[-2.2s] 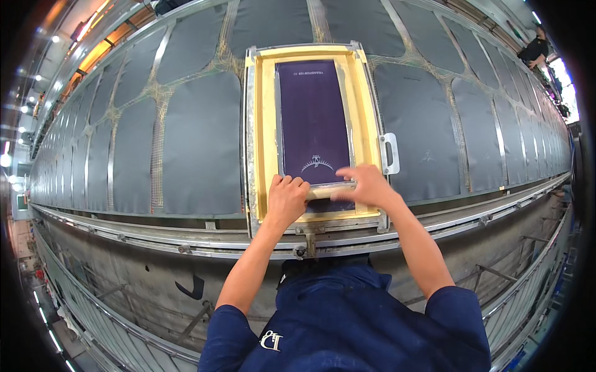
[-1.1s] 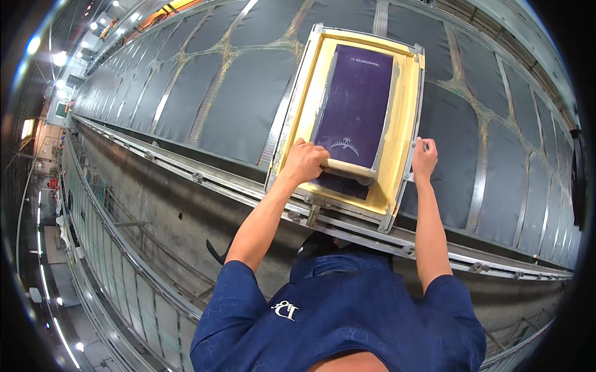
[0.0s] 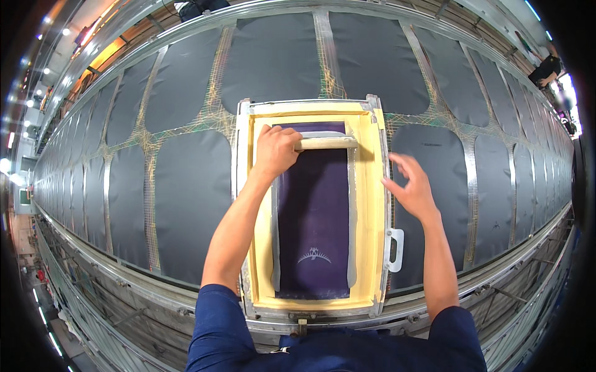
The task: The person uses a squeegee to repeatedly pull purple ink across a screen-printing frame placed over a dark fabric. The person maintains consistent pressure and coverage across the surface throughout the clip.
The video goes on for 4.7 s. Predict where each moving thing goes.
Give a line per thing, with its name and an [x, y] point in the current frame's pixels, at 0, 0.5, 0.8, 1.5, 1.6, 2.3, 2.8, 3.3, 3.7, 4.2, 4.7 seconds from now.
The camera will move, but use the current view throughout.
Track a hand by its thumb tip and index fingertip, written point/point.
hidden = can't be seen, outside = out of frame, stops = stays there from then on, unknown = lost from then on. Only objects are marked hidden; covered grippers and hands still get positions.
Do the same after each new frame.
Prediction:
yellow screen-printing frame with purple mesh: [314, 206] [314, 206] [314, 206] [314, 206] [314, 206] [314, 206] [314, 206] [323, 206] [318, 212] [230, 208] [236, 219]
wooden-handled squeegee: [319, 143] [318, 108] [322, 153] [326, 268] [330, 230] [322, 128] [326, 279] [325, 291] [311, 302] [219, 286] [221, 292]
left hand: [297, 148]/[298, 141] [302, 121]/[298, 110] [306, 164]/[301, 155] [305, 273]/[302, 269] [309, 237]/[305, 232] [308, 140]/[302, 129] [300, 281]/[306, 276] [302, 293]/[301, 291] [288, 304]/[287, 302] [208, 288]/[204, 281] [209, 295]/[206, 287]
right hand: [385, 182]/[391, 160] [331, 121]/[335, 110] [341, 162]/[343, 153] [344, 274]/[346, 265] [346, 237]/[349, 228] [337, 141]/[339, 128] [344, 281]/[344, 274] [399, 222]/[403, 218] [396, 230]/[399, 231] [287, 240]/[294, 233] [289, 248]/[296, 246]

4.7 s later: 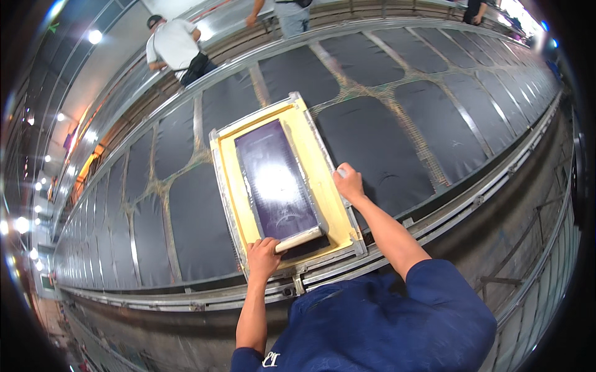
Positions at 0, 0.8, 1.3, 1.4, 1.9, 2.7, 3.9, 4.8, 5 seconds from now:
yellow screen-printing frame with purple mesh: [279, 188] [284, 187] [282, 189] [282, 188] [288, 186] [287, 197] [264, 208] [212, 161] [206, 180]
wooden-handled squeegee: [294, 241] [283, 190] [262, 130] [264, 139] [312, 253] [304, 240] [279, 219] [179, 145] [183, 169]
left hand: [284, 251]/[279, 243] [265, 200]/[270, 192] [253, 139]/[249, 134] [256, 149]/[252, 144] [296, 258]/[296, 252] [292, 251]/[285, 246] [265, 231]/[252, 218] [200, 143]/[193, 131] [202, 176]/[196, 160]
right hand: [335, 172]/[338, 170] [348, 172]/[350, 173] [345, 175]/[348, 177] [344, 175]/[347, 176] [346, 167]/[349, 168] [352, 190]/[354, 175] [268, 284]/[277, 287] [183, 191]/[160, 174] [190, 224]/[188, 221]

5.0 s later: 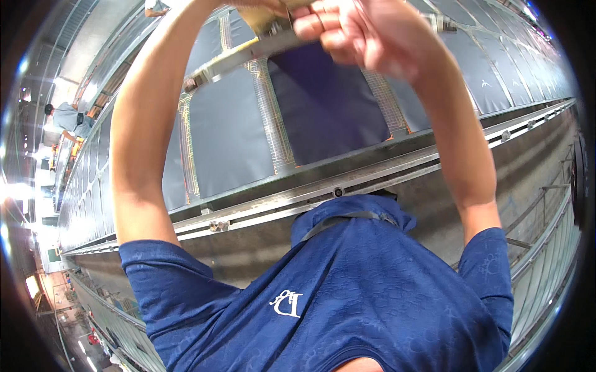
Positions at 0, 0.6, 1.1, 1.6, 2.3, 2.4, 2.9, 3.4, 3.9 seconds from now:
yellow screen-printing frame with purple mesh: [284, 33] [337, 93] [340, 87] [337, 88] [338, 89] [336, 86] [336, 88] [335, 95] [334, 94]
wooden-handled squeegee: [263, 15] [359, 139] [358, 145] [357, 153] [352, 129] [363, 122] [370, 126] [312, 127] [336, 122]
left hand: [289, 19]/[277, 11] [344, 147]/[338, 142] [340, 150]/[340, 141] [337, 156]/[344, 148] [337, 120]/[350, 117] [352, 115]/[364, 113] [366, 119]/[371, 119] [316, 140]/[305, 140] [340, 134]/[331, 138]
right hand: [318, 0]/[301, 14] [357, 193]/[360, 201] [414, 75]/[417, 77] [398, 79]/[402, 80] [395, 83]/[395, 83] stops

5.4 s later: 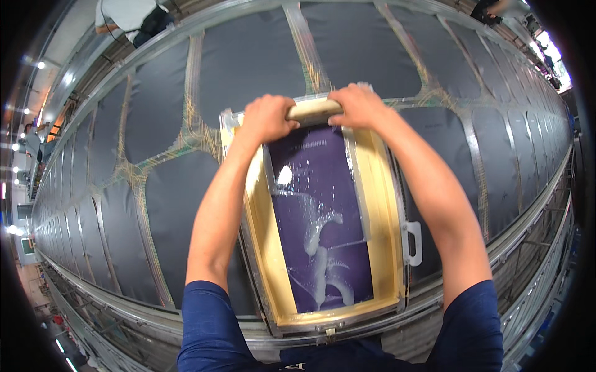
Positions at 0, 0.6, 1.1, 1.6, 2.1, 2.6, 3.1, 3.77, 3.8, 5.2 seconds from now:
yellow screen-printing frame with purple mesh: [319, 214] [319, 214] [319, 214] [319, 214] [319, 214] [319, 214] [327, 202] [211, 224] [211, 225] [211, 235]
wooden-handled squeegee: [313, 110] [324, 180] [340, 291] [317, 132] [317, 150] [342, 294] [344, 289] [220, 319] [222, 322] [181, 144]
left hand: [295, 125]/[290, 113] [301, 191]/[299, 185] [316, 299]/[318, 296] [293, 145]/[285, 140] [296, 163]/[291, 156] [315, 301]/[321, 291] [319, 297]/[320, 292] [204, 322]/[203, 316] [205, 325]/[204, 318] [171, 159]/[169, 147]
right hand: [337, 121]/[332, 103] [350, 181]/[350, 172] [364, 286]/[365, 280] [342, 142]/[339, 128] [343, 157]/[340, 144] [362, 296]/[362, 277] [416, 196]/[416, 196] [280, 234]/[288, 232] [278, 234]/[286, 233] [196, 149]/[199, 137]

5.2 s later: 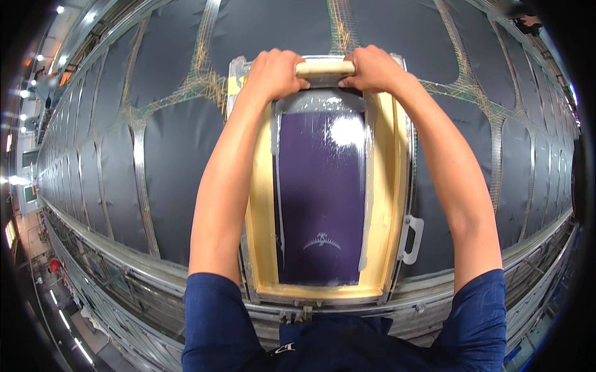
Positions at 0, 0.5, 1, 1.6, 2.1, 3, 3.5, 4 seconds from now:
yellow screen-printing frame with purple mesh: [322, 186] [322, 186] [322, 186] [322, 186] [322, 186] [330, 177] [208, 175] [211, 177]
wooden-handled squeegee: [324, 70] [326, 217] [327, 218] [324, 61] [328, 187] [325, 271] [204, 255] [199, 264]
left hand: [306, 84]/[301, 70] [299, 221]/[303, 217] [299, 224]/[302, 217] [306, 73]/[299, 58] [303, 195]/[301, 189] [297, 272]/[301, 266] [190, 258]/[187, 252] [183, 261]/[184, 257]
right hand: [346, 83]/[349, 71] [348, 220]/[351, 212] [347, 226]/[353, 217] [344, 77]/[347, 64] [347, 193]/[350, 183] [430, 195]/[431, 199] [273, 193]/[281, 194] [268, 199]/[277, 197]

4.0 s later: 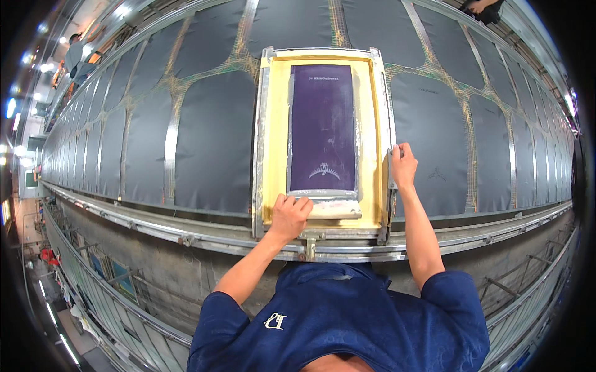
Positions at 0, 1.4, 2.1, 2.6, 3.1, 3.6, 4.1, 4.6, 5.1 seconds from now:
yellow screen-printing frame with purple mesh: [323, 139] [323, 142] [323, 142] [323, 142] [323, 142] [331, 137] [276, 129] [223, 141] [218, 139]
wooden-handled squeegee: [328, 210] [331, 142] [330, 85] [326, 61] [330, 183] [333, 203] [274, 196] [217, 221] [220, 134]
left hand: [303, 212]/[308, 205] [310, 145]/[311, 139] [314, 91]/[311, 84] [313, 69]/[309, 60] [307, 187]/[309, 181] [309, 208]/[312, 200] [252, 202]/[254, 193] [200, 225]/[202, 216] [201, 141]/[208, 131]
right hand: [395, 146]/[397, 148] [348, 147]/[347, 141] [346, 93]/[350, 87] [340, 69]/[342, 62] [348, 187]/[346, 179] [400, 143]/[403, 146] [350, 135]/[352, 139] [285, 138]/[290, 139] [276, 135]/[285, 126]

